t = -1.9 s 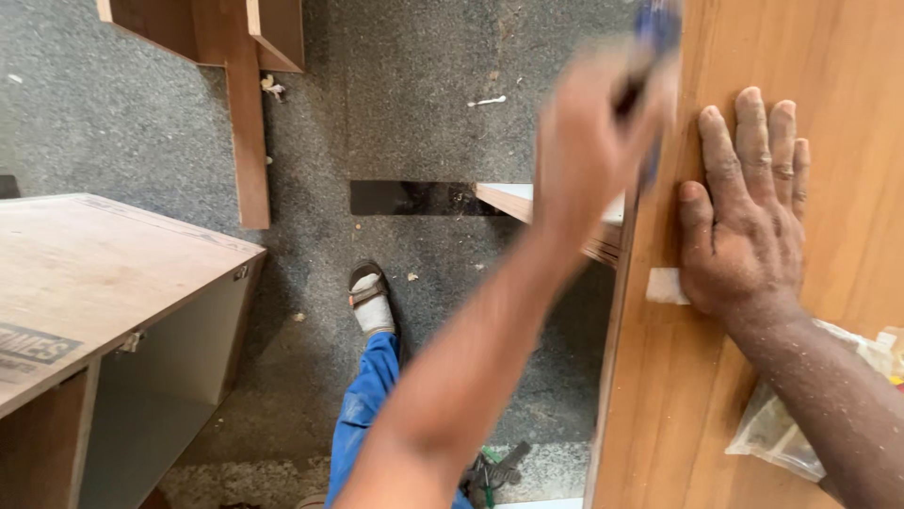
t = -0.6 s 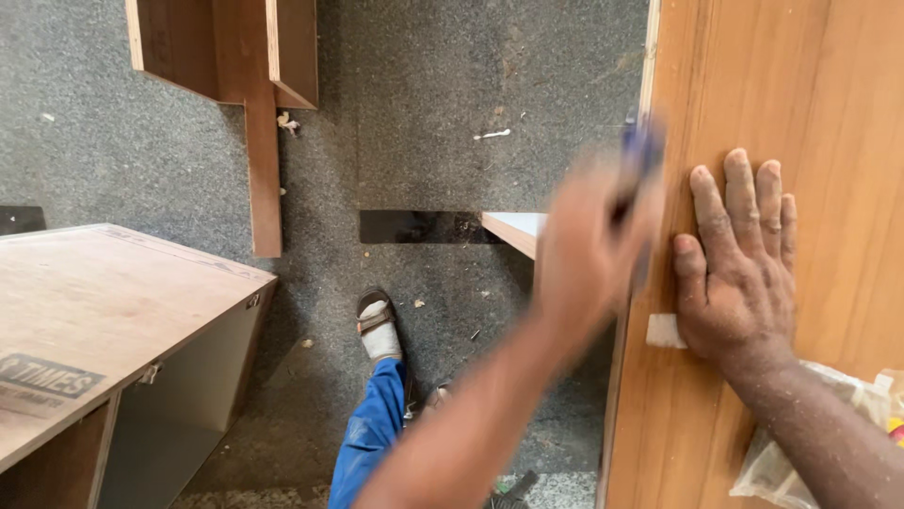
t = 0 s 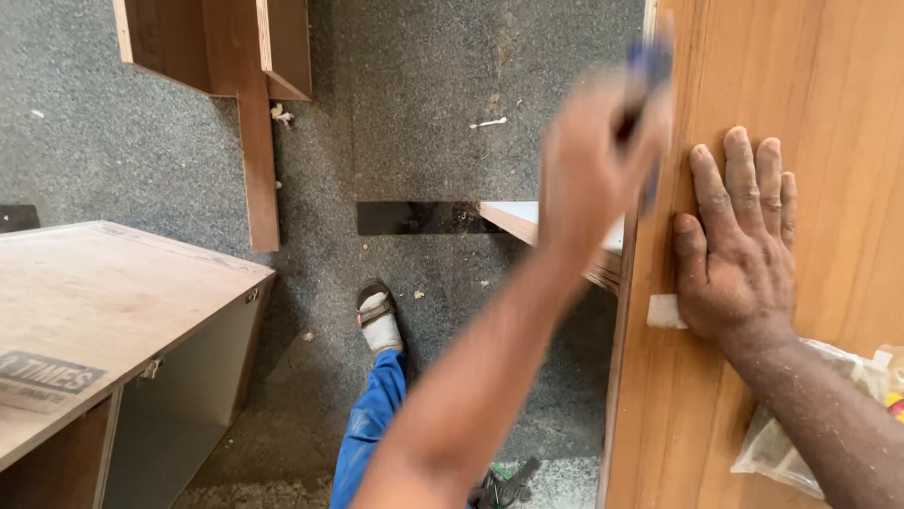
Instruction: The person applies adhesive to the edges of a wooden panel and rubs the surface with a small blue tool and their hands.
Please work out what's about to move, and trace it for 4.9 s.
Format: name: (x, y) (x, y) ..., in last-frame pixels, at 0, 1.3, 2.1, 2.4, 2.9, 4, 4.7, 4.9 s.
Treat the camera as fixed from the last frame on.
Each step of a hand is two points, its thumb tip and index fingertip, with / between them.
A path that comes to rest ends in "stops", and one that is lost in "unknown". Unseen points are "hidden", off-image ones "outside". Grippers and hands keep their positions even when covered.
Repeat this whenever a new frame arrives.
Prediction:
small blue hand plane: (646, 120) (581, 125) (519, 431) (549, 461) (605, 407) (638, 36) (643, 24) (627, 54)
left hand: (660, 117)/(652, 125) (594, 117)/(580, 104) (525, 424)/(522, 397) (560, 460)/(550, 423) (621, 424)/(609, 383) (654, 28)/(639, 24) (661, 8)/outside (650, 46)/(627, 24)
right hand: (686, 218)/(702, 148) (683, 216)/(707, 149) (619, 357)/(686, 264) (626, 285)/(674, 198) (634, 142)/(659, 48) outside outside outside

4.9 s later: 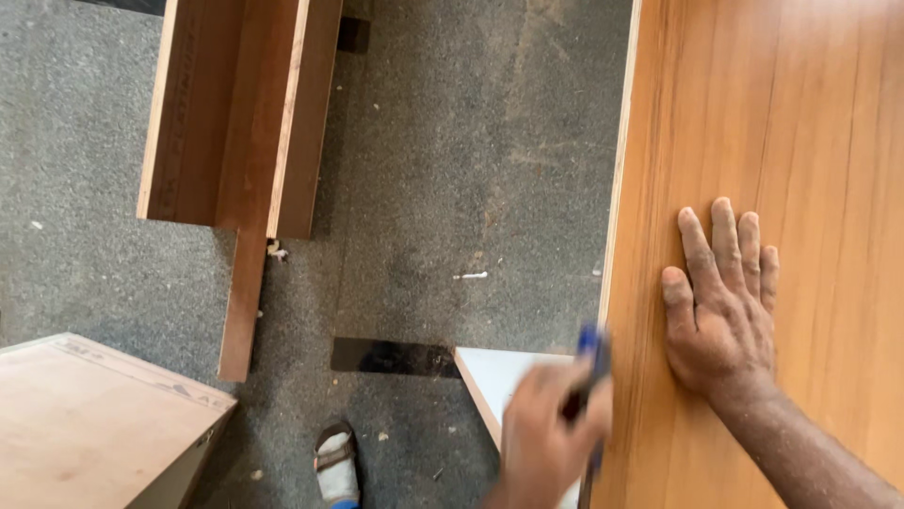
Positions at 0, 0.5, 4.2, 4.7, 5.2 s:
small blue hand plane: (589, 396) (598, 382) (597, 392) (594, 484) outside
left hand: (607, 396)/(590, 367) (611, 382)/(599, 357) (617, 401)/(601, 378) outside outside

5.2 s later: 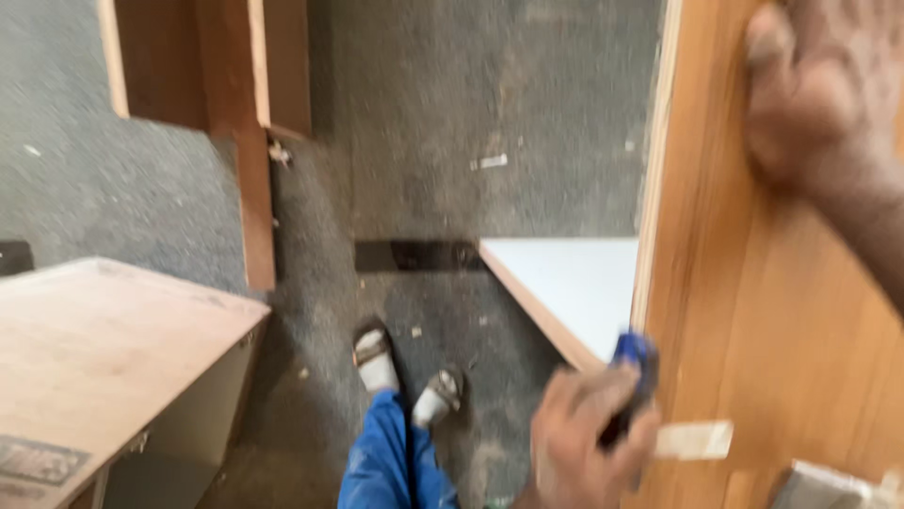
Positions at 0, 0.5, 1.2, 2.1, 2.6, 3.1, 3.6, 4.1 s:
small blue hand plane: (630, 407) (625, 308) (638, 237) (648, 65) (625, 302) (643, 144) (657, 33) (659, 49)
left hand: (653, 409)/(655, 390) (662, 287)/(633, 257) (672, 221)/(651, 186) (669, 57)/(661, 52) (652, 288)/(626, 253) (664, 136)/(643, 134) (660, 39)/(640, 31) (680, 46)/(667, 35)
right hand: (757, 35)/outside outside outside outside outside outside outside outside

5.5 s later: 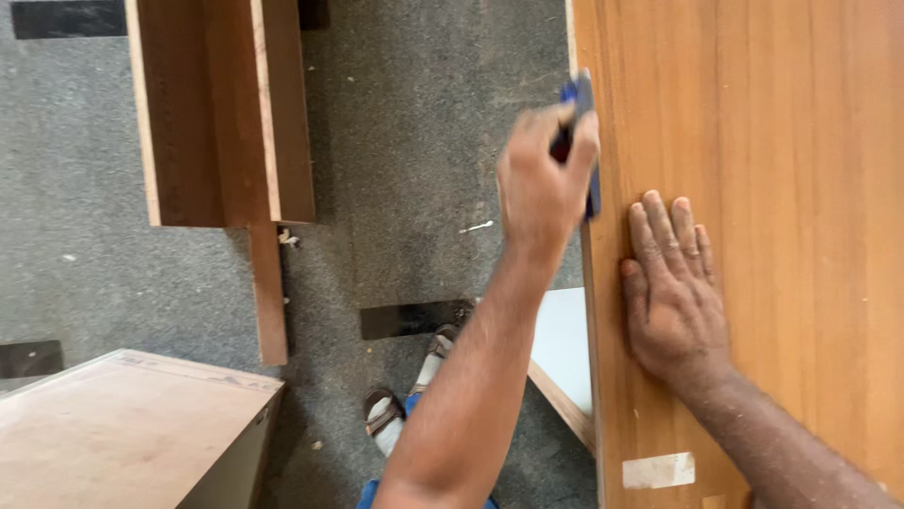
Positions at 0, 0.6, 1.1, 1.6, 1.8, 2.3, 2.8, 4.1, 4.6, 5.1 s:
small blue hand plane: (579, 143) (571, 82) (570, 12) (564, 83) outside outside (564, 79) hidden hidden hidden
left hand: (586, 130)/(576, 131) (576, 67)/(573, 76) outside/(571, 15) (573, 69)/(568, 108) outside outside (584, 62)/(566, 49) unknown
right hand: (633, 259)/(641, 199) (637, 213)/(645, 156) (630, 143)/(637, 84) (621, 62)/(628, 4) (623, 63)/(629, 5) (622, 61)/(627, 4) (619, 64)/(624, 12) (586, 62)/outside (546, 130)/(558, 55) (570, 291)/(587, 207)

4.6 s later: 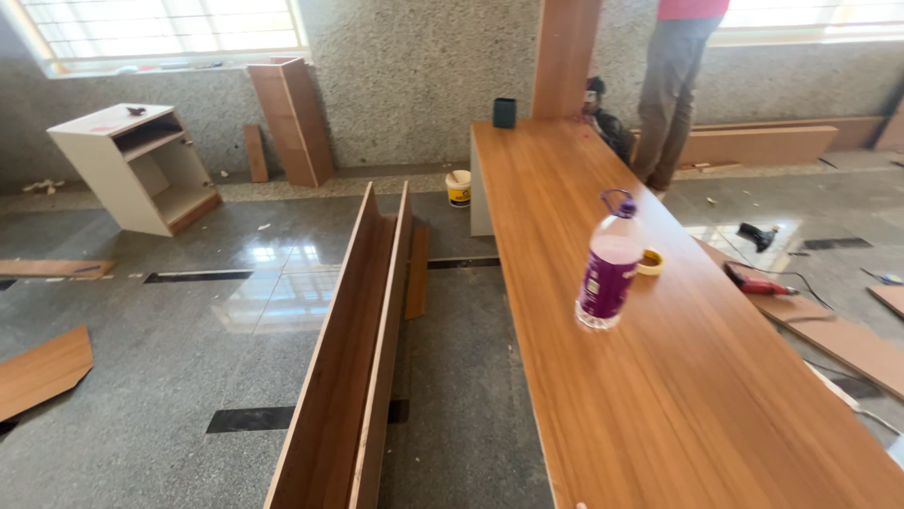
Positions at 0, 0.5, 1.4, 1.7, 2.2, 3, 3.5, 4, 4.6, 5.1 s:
small blue hand plane: hidden hidden outside outside outside outside (532, 408) outside (528, 390) outside
right hand: outside/(553, 470) outside outside outside outside outside/(583, 497) (580, 497)/(583, 465) stops

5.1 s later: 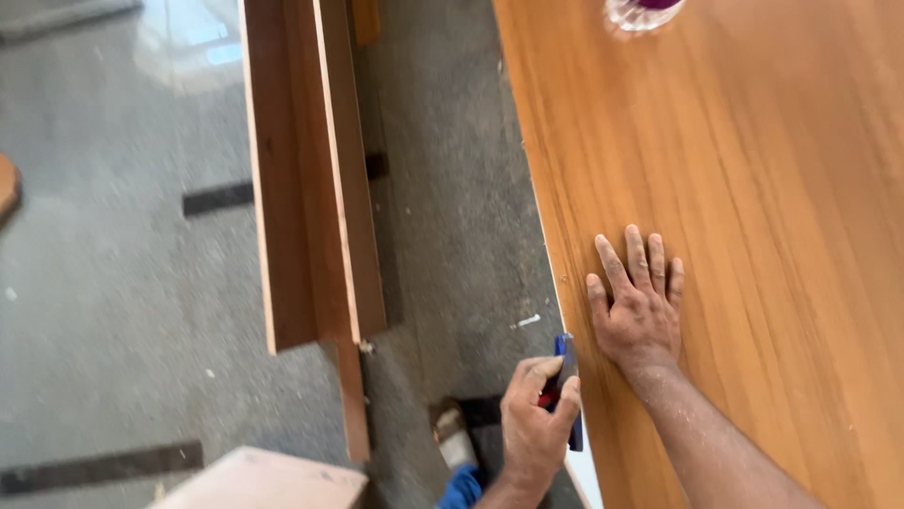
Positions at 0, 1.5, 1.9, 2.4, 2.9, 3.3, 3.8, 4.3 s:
small blue hand plane: (565, 390) outside outside outside outside outside outside outside
left hand: (572, 380)/(561, 362) outside outside outside outside outside outside outside
right hand: (591, 280)/(602, 239) outside outside outside outside outside outside outside

